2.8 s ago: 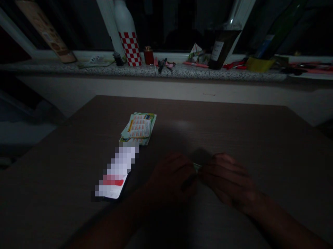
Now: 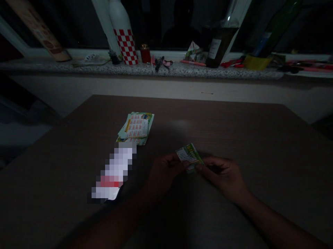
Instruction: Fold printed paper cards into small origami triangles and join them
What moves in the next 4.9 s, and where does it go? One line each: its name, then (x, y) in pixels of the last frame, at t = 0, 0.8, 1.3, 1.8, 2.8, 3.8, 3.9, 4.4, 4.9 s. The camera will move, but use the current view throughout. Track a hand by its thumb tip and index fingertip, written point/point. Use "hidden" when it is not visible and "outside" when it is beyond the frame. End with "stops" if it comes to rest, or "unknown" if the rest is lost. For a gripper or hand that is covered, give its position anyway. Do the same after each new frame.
folded green printed paper card: (190, 157) (190, 159) (194, 164) (193, 164) (190, 163) (193, 167) (193, 167) (195, 166) (192, 162)
left hand: (190, 163)/(189, 161) (190, 163)/(190, 162) (193, 166)/(193, 163) (192, 165)/(192, 163) (189, 168)/(188, 156) (188, 171)/(187, 173) (188, 171)/(187, 173) (191, 169)/(187, 159) (188, 166)/(190, 169)
right hand: (196, 167)/(194, 166) (200, 162)/(198, 171) (202, 163)/(201, 170) (199, 169)/(201, 177) (197, 172)/(198, 175) (201, 166)/(201, 158) (200, 166)/(201, 159) (201, 165)/(200, 165) (205, 159)/(202, 153)

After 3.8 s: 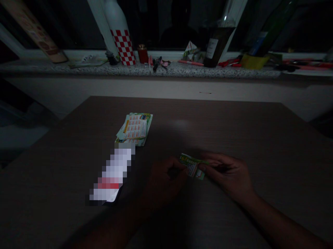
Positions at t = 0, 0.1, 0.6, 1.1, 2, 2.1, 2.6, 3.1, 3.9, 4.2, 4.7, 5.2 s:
folded green printed paper card: (193, 167) (192, 167) (194, 166) (191, 162) (187, 159) (185, 156) (197, 160) (189, 172) (194, 160) (193, 157) (199, 155) (197, 162)
left hand: (187, 171)/(186, 173) (187, 171)/(186, 173) (190, 169)/(186, 159) (187, 166)/(189, 169) (186, 162)/(189, 162) (184, 160)/(187, 160) (188, 167)/(184, 166) (174, 155)/(172, 156) (186, 171)/(186, 167) (188, 170)/(188, 168) (180, 168)/(190, 160) (186, 166)/(188, 155)
right hand: (200, 166)/(200, 158) (199, 166)/(200, 159) (200, 165)/(199, 165) (204, 159)/(201, 153) (205, 166)/(203, 165) (206, 160)/(204, 154) (194, 165)/(195, 170) (189, 174)/(193, 179) (193, 165)/(190, 164) (192, 167)/(190, 158) (202, 167)/(197, 147) (200, 173)/(191, 151)

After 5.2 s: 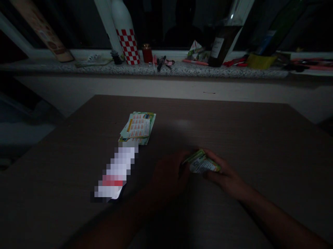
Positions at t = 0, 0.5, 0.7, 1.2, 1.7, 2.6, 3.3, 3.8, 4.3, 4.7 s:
folded green printed paper card: (201, 162) (196, 159) (194, 165) (192, 169) (193, 166) (194, 167) (194, 167) (193, 165) (193, 166) (189, 167)
left hand: (189, 166)/(192, 155) (183, 173)/(194, 162) (187, 176)/(193, 174) (187, 184)/(192, 180) (187, 170)/(186, 170) (188, 166)/(185, 166) (189, 166)/(185, 167) (195, 172)/(185, 167) (196, 174)/(185, 167) (182, 168)/(177, 168)
right hand: (203, 173)/(195, 151) (202, 161)/(203, 141) (200, 165)/(199, 145) (198, 172)/(192, 167) (200, 175)/(191, 166) (197, 174)/(192, 167) (200, 176)/(189, 166) stops

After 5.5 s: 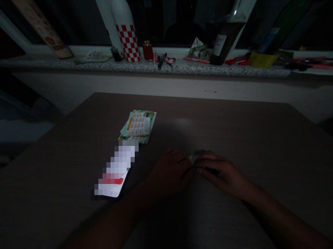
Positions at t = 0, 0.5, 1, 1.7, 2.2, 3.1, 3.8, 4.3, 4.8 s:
folded green printed paper card: (193, 160) (197, 168) (202, 165) (210, 160) (198, 174) (196, 165) (197, 173) (200, 161) (199, 162)
left hand: (192, 171)/(191, 170) (194, 173)/(194, 172) (197, 174)/(195, 177) (184, 163)/(184, 162) (192, 186)/(199, 168) (192, 178)/(192, 166) (192, 168)/(191, 163) (194, 165)/(195, 168) (191, 168)/(197, 168)
right hand: (199, 172)/(191, 170) (203, 176)/(198, 174) (204, 178)/(198, 179) (221, 155)/(220, 155) (198, 164)/(194, 160) (199, 170)/(194, 159) (198, 164)/(197, 163) (200, 160)/(201, 163) (201, 161)/(201, 164)

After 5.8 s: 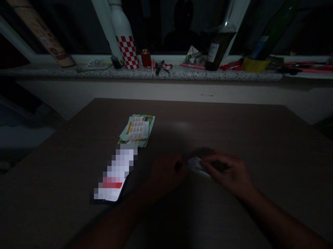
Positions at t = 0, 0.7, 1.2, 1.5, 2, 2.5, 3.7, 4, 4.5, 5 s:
folded green printed paper card: (197, 166) (193, 169) (192, 167) (192, 169) (192, 169) (191, 168) (191, 169) (192, 168) (194, 167) (200, 159)
left hand: (184, 166)/(181, 170) (189, 180)/(191, 170) (188, 172)/(190, 172) (187, 169)/(184, 171) (186, 166)/(182, 167) (186, 166)/(182, 166) (177, 168)/(171, 167) (176, 168)/(173, 167) (181, 167)/(182, 167) (185, 159)/(185, 156)
right hand: (204, 163)/(203, 166) (198, 173)/(193, 167) (198, 176)/(193, 171) (197, 170)/(193, 170) (196, 169)/(192, 168) (193, 170)/(191, 167) (206, 171)/(195, 167) (208, 169)/(195, 160) (196, 167)/(197, 158) (199, 164)/(202, 154)

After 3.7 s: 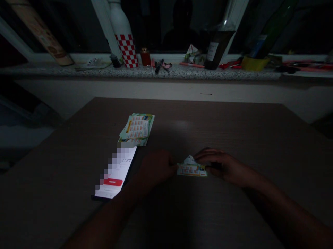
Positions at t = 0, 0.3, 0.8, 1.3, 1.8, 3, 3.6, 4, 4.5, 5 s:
folded green printed paper card: (191, 167) (191, 166) (193, 165) (199, 156) (198, 159) (193, 163) (190, 165) (189, 166) (190, 167) (191, 168)
left hand: (176, 166)/(170, 165) (176, 166)/(173, 165) (181, 165)/(182, 165) (184, 157)/(184, 154) (186, 159)/(187, 162) (194, 167)/(195, 166) (193, 165)/(194, 166) (191, 165)/(191, 169) (192, 166)/(193, 170) (194, 168)/(194, 168)
right hand: (205, 168)/(194, 164) (207, 167)/(194, 158) (195, 165)/(196, 156) (199, 161)/(201, 151) (197, 162)/(201, 154) (193, 169)/(197, 157) (198, 166)/(200, 161) (199, 164)/(195, 160) (199, 162)/(198, 172) (201, 162)/(209, 182)

